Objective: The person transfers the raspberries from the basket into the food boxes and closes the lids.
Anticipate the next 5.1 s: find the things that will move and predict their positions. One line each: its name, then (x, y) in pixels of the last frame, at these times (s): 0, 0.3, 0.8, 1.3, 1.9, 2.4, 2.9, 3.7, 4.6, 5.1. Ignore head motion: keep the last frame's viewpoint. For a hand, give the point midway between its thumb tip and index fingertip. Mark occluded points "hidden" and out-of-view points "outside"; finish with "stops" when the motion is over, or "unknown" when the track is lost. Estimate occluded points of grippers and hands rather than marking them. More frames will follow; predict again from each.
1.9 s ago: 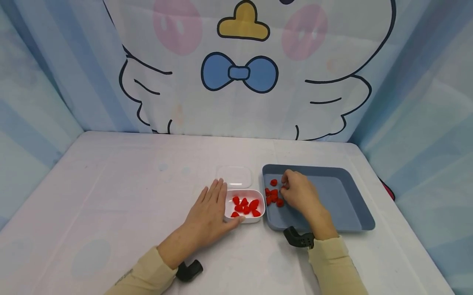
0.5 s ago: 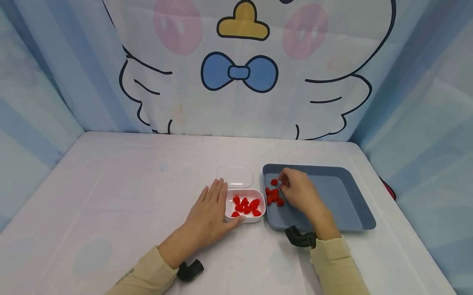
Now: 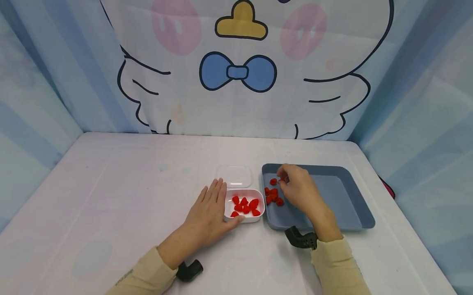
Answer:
red raspberry: hidden (282, 179) (278, 178) (270, 180) (264, 183) (256, 187) (251, 195) stops
right hand: (280, 179) (277, 178) (272, 180) (266, 181) (259, 184) (252, 190) (249, 193) (256, 186) (268, 184) (268, 188)

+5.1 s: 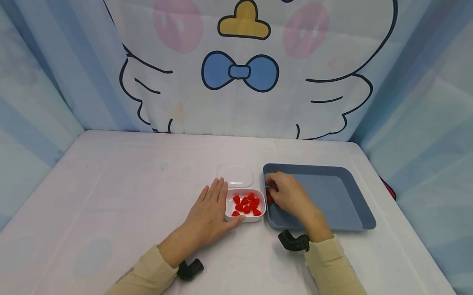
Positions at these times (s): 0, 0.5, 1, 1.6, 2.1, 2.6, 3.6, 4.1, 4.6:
red raspberry: hidden (273, 191) (279, 189) (281, 188) (281, 187) (280, 183) (267, 182) (257, 190) (251, 197)
right hand: (269, 188) (274, 189) (279, 188) (280, 190) (280, 188) (279, 184) (262, 184) (252, 192) (248, 198)

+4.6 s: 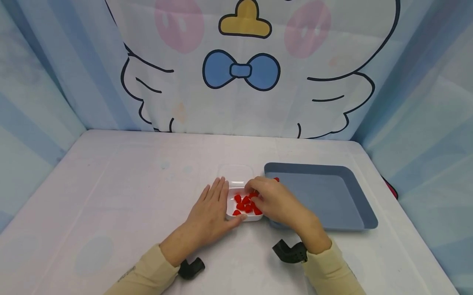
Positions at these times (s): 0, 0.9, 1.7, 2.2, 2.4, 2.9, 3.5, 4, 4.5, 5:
red raspberry: (282, 202) (282, 202) (282, 202) (282, 202) (282, 202) (281, 199) (283, 195) (284, 193) (282, 187) (277, 185)
right hand: (249, 197) (255, 192) (273, 183) (278, 185) (279, 188) (278, 194) (280, 195) (282, 193) (277, 188) (273, 184)

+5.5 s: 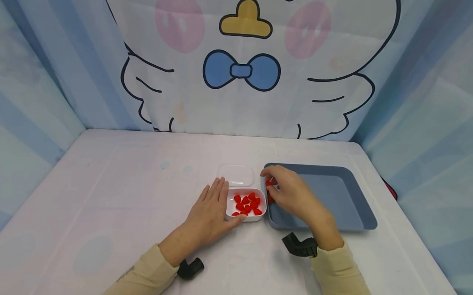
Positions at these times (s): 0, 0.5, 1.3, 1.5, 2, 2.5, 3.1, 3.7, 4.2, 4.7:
red raspberry: (270, 184) (257, 187) (240, 197) (231, 199) stops
right hand: (265, 183) (253, 188) (240, 196) (242, 195) (255, 182) (268, 176) (275, 178) (274, 183) (277, 184) (278, 185)

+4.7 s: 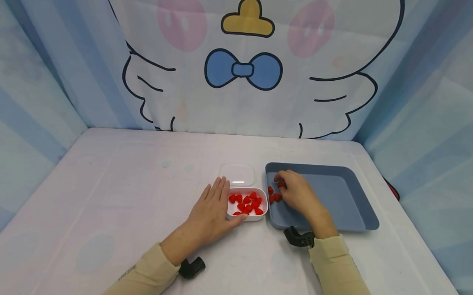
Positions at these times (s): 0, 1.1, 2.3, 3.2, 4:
red raspberry: (281, 184) (281, 185) (280, 178) (273, 178) (260, 185)
right hand: (280, 185) (280, 186) (276, 179) (269, 180) (255, 187)

